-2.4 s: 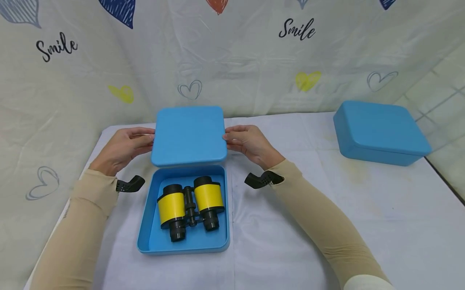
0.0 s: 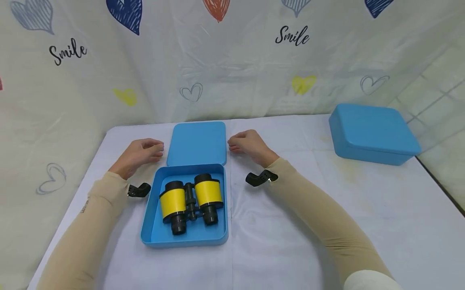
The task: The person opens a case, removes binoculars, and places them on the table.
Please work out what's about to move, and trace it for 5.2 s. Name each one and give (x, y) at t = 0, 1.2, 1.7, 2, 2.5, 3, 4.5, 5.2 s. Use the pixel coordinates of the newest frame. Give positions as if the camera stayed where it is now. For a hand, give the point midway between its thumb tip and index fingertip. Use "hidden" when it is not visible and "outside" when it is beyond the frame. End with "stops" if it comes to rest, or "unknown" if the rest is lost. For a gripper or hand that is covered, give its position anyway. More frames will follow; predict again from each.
left hand: (168, 146) (157, 171) (157, 182) (157, 184) (156, 190) stops
right hand: (235, 141) (226, 149) (209, 169) (199, 180) (190, 200) (189, 210) (192, 210) (194, 213)

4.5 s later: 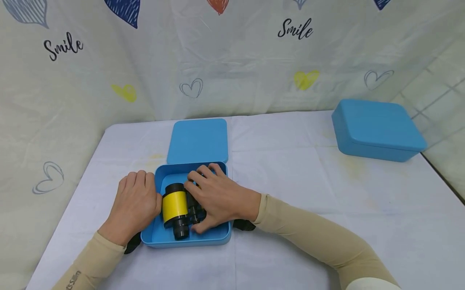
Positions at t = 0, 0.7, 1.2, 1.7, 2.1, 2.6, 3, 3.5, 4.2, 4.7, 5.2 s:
yellow and black binoculars: (193, 207) (193, 208) (194, 208) (193, 208) (193, 206) (193, 204) (191, 200) (188, 203) (190, 202) (203, 198) (214, 194)
right hand: (194, 209) (197, 212) (197, 212) (197, 212) (197, 211) (197, 208) (197, 206) (194, 208) (197, 207) (209, 203) (218, 199)

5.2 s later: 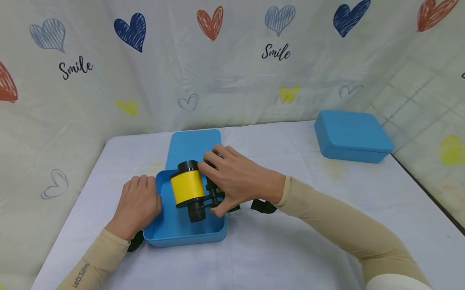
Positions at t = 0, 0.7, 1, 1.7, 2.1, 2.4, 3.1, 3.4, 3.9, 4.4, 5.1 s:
yellow and black binoculars: (210, 188) (225, 182) (231, 178) (245, 179) (248, 179) (251, 180) (255, 180) (257, 182) (260, 184) (259, 187) (256, 191)
right hand: (214, 193) (228, 186) (233, 181) (247, 181) (252, 182) (254, 182) (258, 184) (260, 185) (263, 186) (263, 190) (259, 194)

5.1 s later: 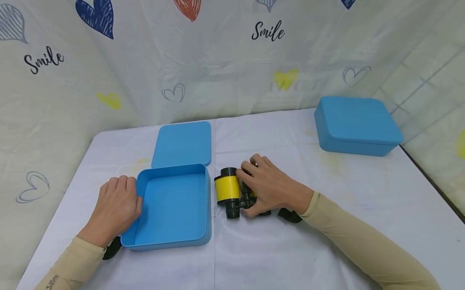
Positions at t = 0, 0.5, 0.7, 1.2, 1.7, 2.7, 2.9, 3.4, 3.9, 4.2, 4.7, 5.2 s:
left hand: (138, 196) (138, 196) (137, 195) (136, 196) (141, 185) (197, 134) (206, 126) (227, 107) (251, 102) (271, 108) (290, 112) (299, 117)
right hand: (247, 195) (245, 197) (245, 197) (244, 197) (253, 187) (326, 144) (339, 136) (360, 127) (377, 119) (383, 118) (393, 121) (397, 122)

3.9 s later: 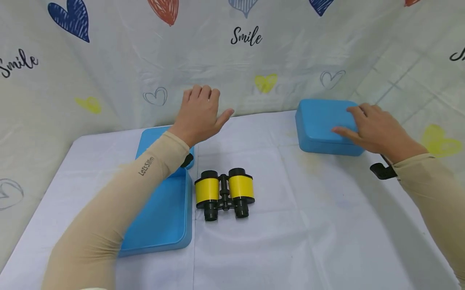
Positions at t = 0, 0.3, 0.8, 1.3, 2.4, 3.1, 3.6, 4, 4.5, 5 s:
closed blue plastic case: (333, 126) (333, 126) (333, 126) (333, 126) (332, 128) (326, 133) (323, 137) (319, 140) (315, 144) (313, 149)
left hand: (229, 105) (249, 110) (268, 114) (277, 119) (305, 124) (310, 134) (307, 141) (305, 143) (301, 149) (299, 157)
right hand: (350, 120) (356, 119) (366, 122) (370, 123) (366, 125) (362, 130) (358, 133) (354, 136) (350, 141) (348, 146)

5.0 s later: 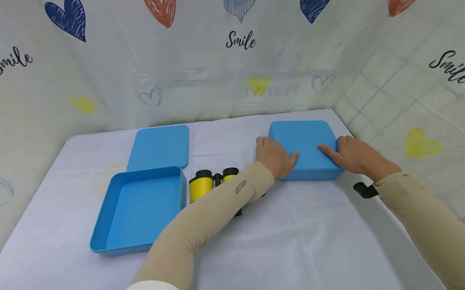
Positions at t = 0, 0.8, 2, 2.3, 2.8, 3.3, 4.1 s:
closed blue plastic case: (305, 150) (300, 158) (291, 171) (289, 174) (287, 178) (286, 181) (290, 181)
left hand: (292, 157) (286, 169) (276, 183) (274, 188) (271, 192) (269, 198) (266, 183)
right hand: (338, 147) (334, 155) (326, 168) (326, 170) (323, 175) (322, 178) (325, 177)

